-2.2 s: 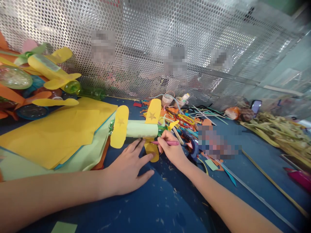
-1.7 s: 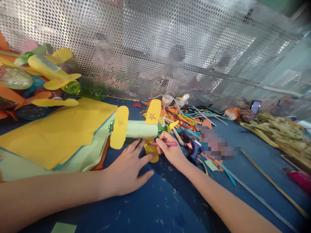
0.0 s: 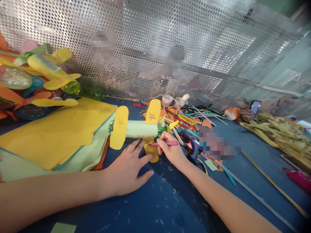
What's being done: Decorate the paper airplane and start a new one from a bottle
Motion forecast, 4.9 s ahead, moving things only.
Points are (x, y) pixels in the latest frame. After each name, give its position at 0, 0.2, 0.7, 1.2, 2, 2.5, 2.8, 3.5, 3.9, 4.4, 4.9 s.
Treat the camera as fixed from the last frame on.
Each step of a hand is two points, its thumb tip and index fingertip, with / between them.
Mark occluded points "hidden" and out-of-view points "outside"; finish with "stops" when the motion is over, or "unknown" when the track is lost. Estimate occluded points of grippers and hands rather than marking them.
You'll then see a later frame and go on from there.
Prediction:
pink pen: (166, 144) (165, 144) (166, 144) (172, 143) (167, 143) stops
right hand: (156, 139)/(162, 144) (156, 139)/(160, 143) (157, 140)/(162, 143) (163, 134)/(165, 144) (155, 139)/(161, 144) stops

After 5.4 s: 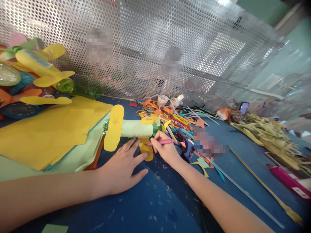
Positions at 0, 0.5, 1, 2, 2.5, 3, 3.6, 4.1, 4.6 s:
right hand: (152, 139)/(156, 143) (153, 138)/(158, 143) (152, 139)/(157, 143) (153, 138)/(158, 143) (159, 132)/(160, 138) (153, 136)/(158, 142) stops

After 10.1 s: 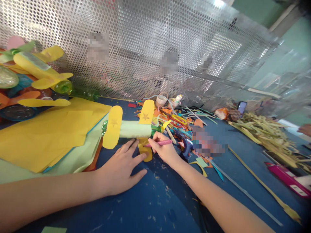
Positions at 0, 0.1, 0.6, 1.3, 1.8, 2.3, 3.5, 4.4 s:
right hand: (149, 140)/(155, 145) (150, 139)/(155, 145) (156, 133)/(158, 140) (152, 137)/(157, 144) stops

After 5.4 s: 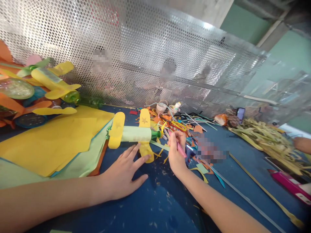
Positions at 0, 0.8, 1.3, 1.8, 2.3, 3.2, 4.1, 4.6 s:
pink pen: (178, 146) (175, 148) (167, 146) (169, 145) (165, 145) (167, 142) (154, 144) (148, 145)
green bottle airplane with yellow paper wings: (135, 134) (135, 134) (135, 134) (135, 134) (135, 134) (144, 129) (145, 131) (145, 132)
left hand: (146, 175)/(149, 156) (146, 177)/(148, 161) (146, 177)/(148, 161) (146, 176)/(150, 157) (144, 159)/(144, 150) (130, 129)/(126, 112) unknown
right hand: (173, 135)/(172, 136) (165, 136)/(167, 137) (158, 141)/(162, 149) (159, 138)/(160, 141) (158, 139)/(156, 136) (160, 137)/(165, 130) (142, 138)/(146, 141) (137, 140)/(141, 143)

